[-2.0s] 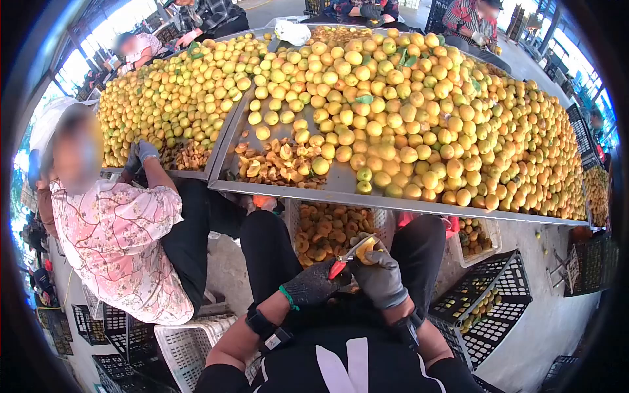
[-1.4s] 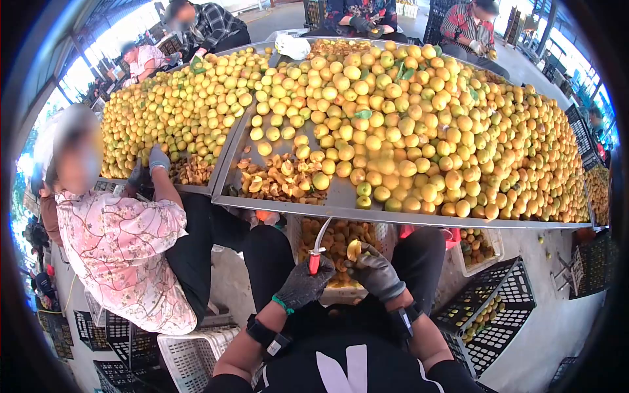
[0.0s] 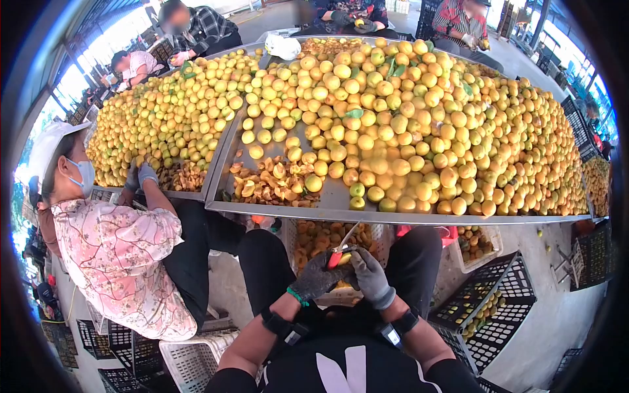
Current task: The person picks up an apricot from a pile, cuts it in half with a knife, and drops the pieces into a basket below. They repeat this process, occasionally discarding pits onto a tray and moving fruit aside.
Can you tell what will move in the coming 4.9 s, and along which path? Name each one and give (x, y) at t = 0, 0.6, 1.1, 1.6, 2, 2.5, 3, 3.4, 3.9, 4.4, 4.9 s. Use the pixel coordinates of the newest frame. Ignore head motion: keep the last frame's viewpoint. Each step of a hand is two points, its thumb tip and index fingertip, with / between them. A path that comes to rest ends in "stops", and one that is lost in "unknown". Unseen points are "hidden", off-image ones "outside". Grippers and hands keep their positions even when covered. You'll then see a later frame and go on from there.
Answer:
red-handled curved knife: (341, 248) (327, 236) (273, 227) (273, 233) (303, 237) (314, 241) (336, 274) (345, 276) (341, 277) (330, 290) (304, 250)
cut yellow apricot: (344, 257) (364, 261) hidden hidden hidden hidden hidden hidden hidden hidden hidden
orange-yellow apricot: hidden hidden hidden hidden (448, 174) (352, 271) (353, 277) (355, 275) (349, 281) (338, 288) (361, 273)
left hand: (347, 269)/(347, 252) (341, 261)/(342, 250) (288, 250)/(295, 239) (279, 255)/(290, 248) (315, 259)/(319, 254) (324, 264)/(325, 252) (335, 290)/(325, 269) (334, 293)/(332, 278) (334, 294)/(331, 285) (337, 306)/(335, 294) (314, 274)/(305, 254)
right hand: (351, 257)/(346, 253) (372, 255)/(354, 252) (342, 234)/(334, 229) (390, 173)/(393, 155) (440, 182)/(452, 167) (359, 265)/(345, 253) (353, 272)/(346, 264) (362, 264)/(350, 263) (362, 268)/(346, 268) (349, 280)/(340, 273) (357, 284)/(360, 259)

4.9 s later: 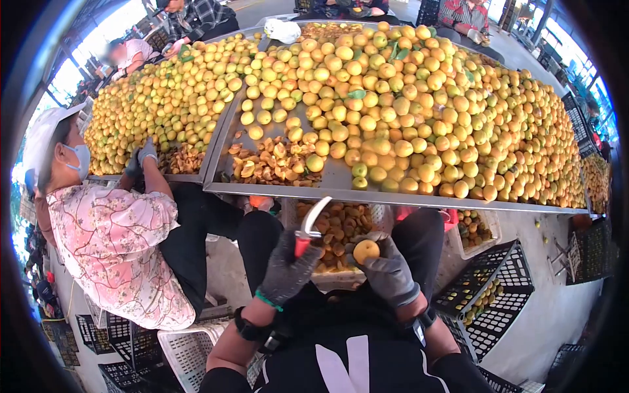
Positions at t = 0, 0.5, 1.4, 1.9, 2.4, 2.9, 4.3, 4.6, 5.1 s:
red-handled curved knife: (308, 229) (338, 266) (340, 259) (339, 256) (333, 257) (332, 259) (333, 236) (329, 227) (315, 207)
orange-yellow apricot: (367, 253) (372, 254) (358, 253) (350, 249) (350, 247) (348, 250) (348, 253) (349, 246) (369, 257)
left hand: (318, 253)/(308, 233) (340, 281)/(335, 249) (328, 272)/(330, 252) (324, 270)/(325, 254) (321, 267)/(322, 252) (322, 269)/(323, 252) (348, 268)/(338, 245) (349, 252)/(339, 234) (333, 228)/(331, 218)
right hand: (363, 264)/(365, 239) (363, 275)/(369, 239) (354, 254)/(347, 240) (361, 241)/(344, 230) (348, 248)/(339, 239) (344, 253)/(341, 238) (346, 256)/(344, 243) (354, 253)/(345, 237) (376, 244)/(364, 243)

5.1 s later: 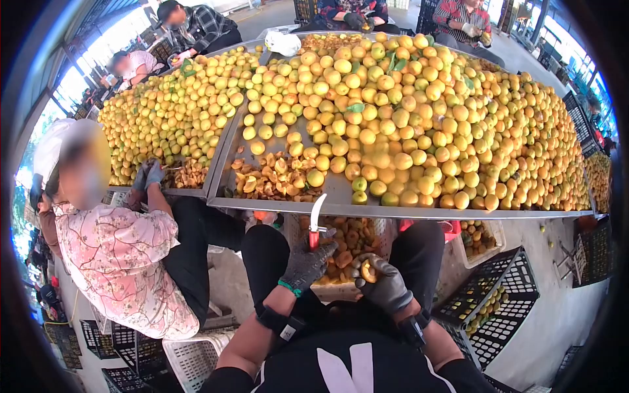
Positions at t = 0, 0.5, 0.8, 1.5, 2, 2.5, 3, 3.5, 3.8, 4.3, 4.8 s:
red-handled curved knife: (314, 223) (311, 236) (288, 229) (254, 231) (268, 246) (284, 245) (296, 252) (288, 243) (297, 238) (208, 172) (247, 160)
orange-yellow apricot: (368, 271) (334, 304) (334, 300) (334, 280) (339, 281) (342, 280) (345, 282) (340, 286) (321, 255) (304, 204) hidden
left hand: (331, 244)/(330, 233) (336, 257)/(345, 246) (325, 264)/(337, 250) (276, 217)/(279, 229) (285, 237)/(295, 233) (307, 235)/(311, 230) (327, 249)/(328, 242) (308, 236)/(317, 238) (278, 199)/(281, 202) (217, 154)/(218, 155) (254, 154)/(254, 152)
right hand: (375, 259)/(363, 258) (332, 288)/(316, 293) (338, 286)/(320, 287) (341, 275)/(328, 265) (344, 293)/(332, 269) (344, 282)/(337, 264) (341, 287)/(339, 271) (336, 290)/(334, 277) (316, 254)/(308, 242) (307, 190)/(302, 193) (320, 234)/(322, 216)

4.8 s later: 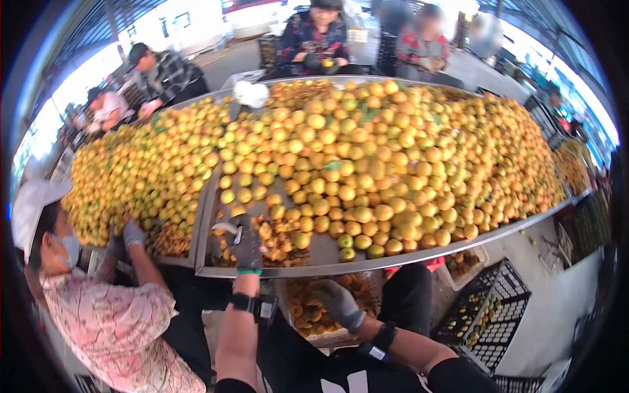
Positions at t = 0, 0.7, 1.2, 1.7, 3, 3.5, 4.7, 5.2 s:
red-handled curved knife: (234, 232) (245, 247) (335, 306) (343, 330) (364, 332) (357, 364) (335, 322) (357, 343)
yellow-green apricot: hidden hidden (385, 284) (367, 314) (373, 338) (372, 358) (380, 321) (379, 328)
left hand: (240, 225)/(240, 223) (249, 249)/(255, 249) (343, 307)/(336, 301) (348, 344)/(347, 333) (358, 359)/(354, 341) (361, 376)/(351, 362) (344, 355)/(343, 334) (355, 357)/(347, 340)
right hand: (316, 296)/(315, 278) (387, 240)/(395, 223) (386, 291)/(377, 268) (365, 323)/(357, 304) (366, 353)/(361, 336) (367, 376)/(358, 356) (384, 326)/(377, 309) (372, 344)/(372, 320)

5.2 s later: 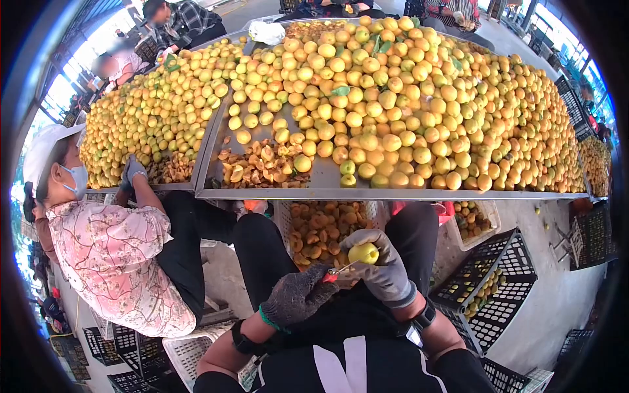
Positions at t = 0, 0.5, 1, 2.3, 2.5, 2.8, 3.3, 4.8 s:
red-handled curved knife: (339, 271) (340, 281) (339, 282) (329, 266) (332, 264) (332, 267) (330, 259) (337, 270)
yellow-green apricot: (364, 254) (353, 268) (348, 267) (343, 247) (341, 247) (339, 251) (338, 250) (347, 259)
left hand: (335, 289)/(329, 266) (337, 293)/(326, 278) (345, 298)/(343, 287) (342, 281)/(334, 260) (340, 281)/(334, 258) (335, 279)/(331, 257) (328, 271)/(326, 257) (340, 285)/(343, 245)
right hand: (353, 273)/(357, 243) (342, 284)/(347, 257) (339, 291)/(336, 259) (339, 256)/(335, 229) (351, 245)/(331, 236) (343, 248)/(329, 234) (341, 244)/(330, 236) (346, 267)/(339, 252)

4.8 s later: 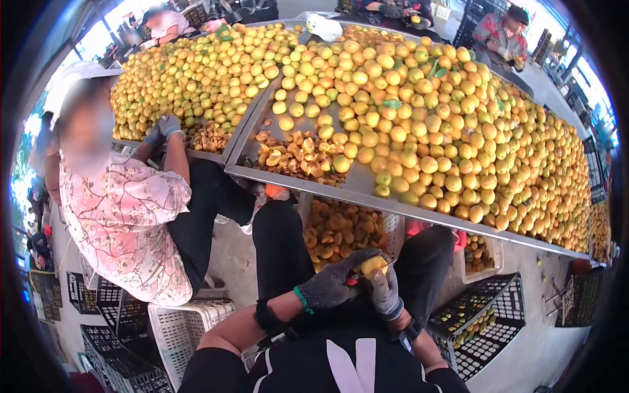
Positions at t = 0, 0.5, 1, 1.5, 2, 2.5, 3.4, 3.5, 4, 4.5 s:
red-handled curved knife: (362, 275) (353, 270) (353, 275) (346, 281) (351, 275) (355, 270) (370, 273) (371, 273) hidden hidden
left hand: (361, 290)/(373, 252) (362, 291)/(364, 248) (345, 289)/(353, 257) (351, 286)/(372, 245) (360, 292)/(379, 259) (364, 291)/(373, 252) (353, 285)/(372, 255) stops
right hand: (373, 274)/(366, 258) (373, 257)/(361, 253) (360, 271)/(356, 259) (359, 273)/(351, 265) (363, 280)/(364, 263) (367, 267)/(360, 259) (359, 276)/(361, 262) (361, 277)/(363, 261) (371, 265)/(356, 266) (369, 268)/(355, 272)

